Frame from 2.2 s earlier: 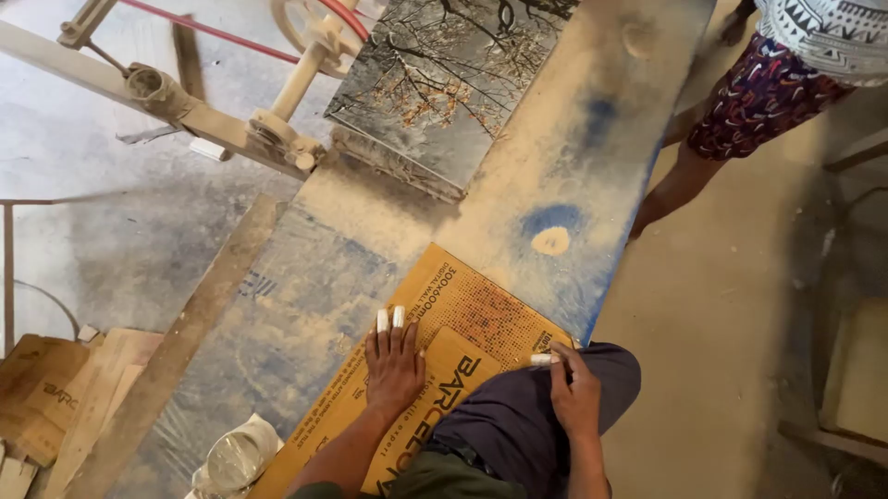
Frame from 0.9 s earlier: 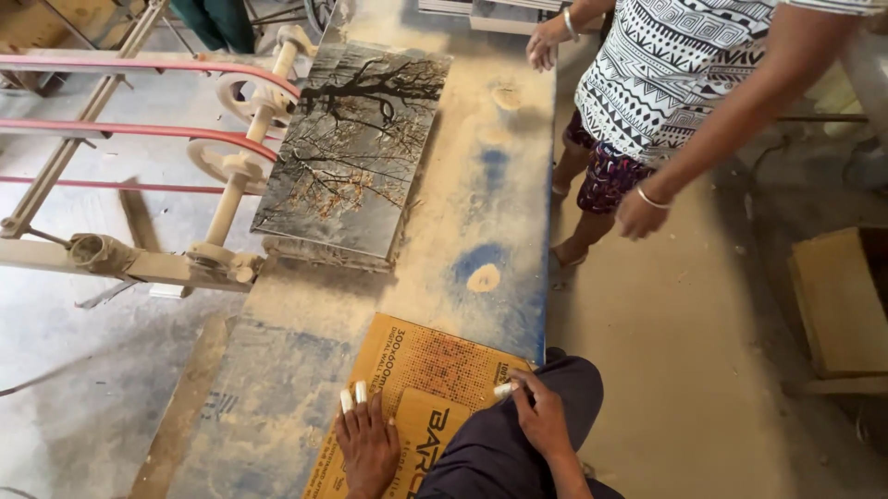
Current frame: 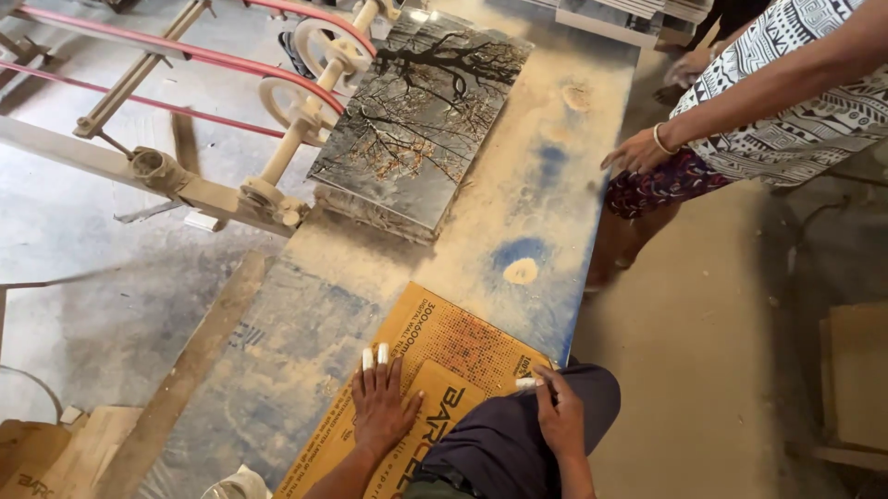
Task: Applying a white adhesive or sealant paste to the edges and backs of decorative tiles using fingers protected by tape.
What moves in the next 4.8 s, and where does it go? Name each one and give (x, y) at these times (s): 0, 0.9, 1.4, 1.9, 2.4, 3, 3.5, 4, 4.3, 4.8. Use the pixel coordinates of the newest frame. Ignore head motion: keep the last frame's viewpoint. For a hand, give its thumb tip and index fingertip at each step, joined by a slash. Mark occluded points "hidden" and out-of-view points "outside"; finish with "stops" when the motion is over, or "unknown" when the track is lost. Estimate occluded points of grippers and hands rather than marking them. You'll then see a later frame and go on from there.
left hand: (419, 392)/(395, 356) (422, 392)/(397, 356) (422, 392)/(398, 358) (428, 394)/(403, 355) (442, 389)/(420, 351) (426, 403)/(401, 364) unknown
right hand: (540, 381)/(538, 367) (540, 382)/(539, 370) (542, 382)/(540, 369) (553, 386)/(553, 372) (576, 374)/(577, 366) (545, 395)/(543, 379) (540, 404)/(537, 390) (538, 400)/(535, 385) (545, 398)/(543, 383) (545, 400)/(544, 386)

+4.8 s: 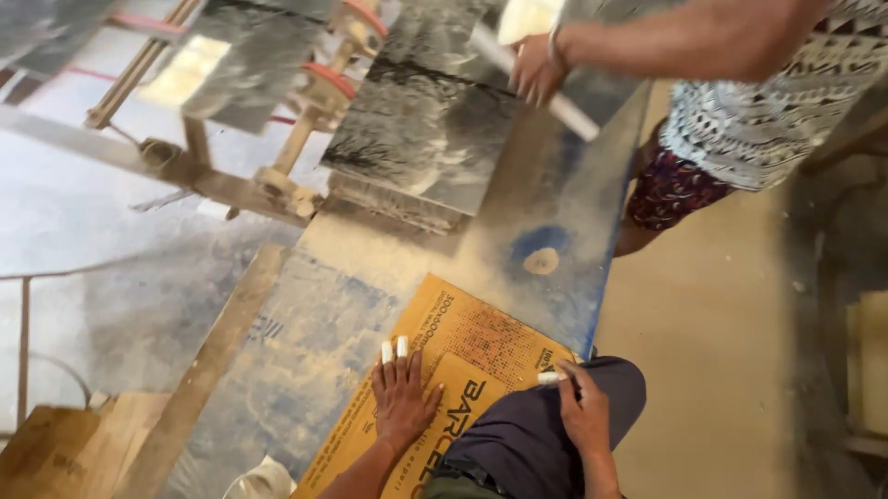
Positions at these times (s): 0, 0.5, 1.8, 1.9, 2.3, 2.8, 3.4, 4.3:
left hand: (441, 387)/(416, 351) (440, 385)/(416, 348) (445, 385)/(420, 349) (446, 385)/(420, 348) (437, 384)/(411, 348) (420, 354)/(399, 317) (442, 368)/(423, 320) (451, 381)/(444, 337)
right hand: (563, 376)/(562, 363) (567, 378)/(565, 364) (566, 373)/(565, 358) (565, 372)/(564, 358) (554, 370)/(551, 354) (526, 376)/(519, 362) (513, 368)/(510, 355) (497, 371)/(499, 356)

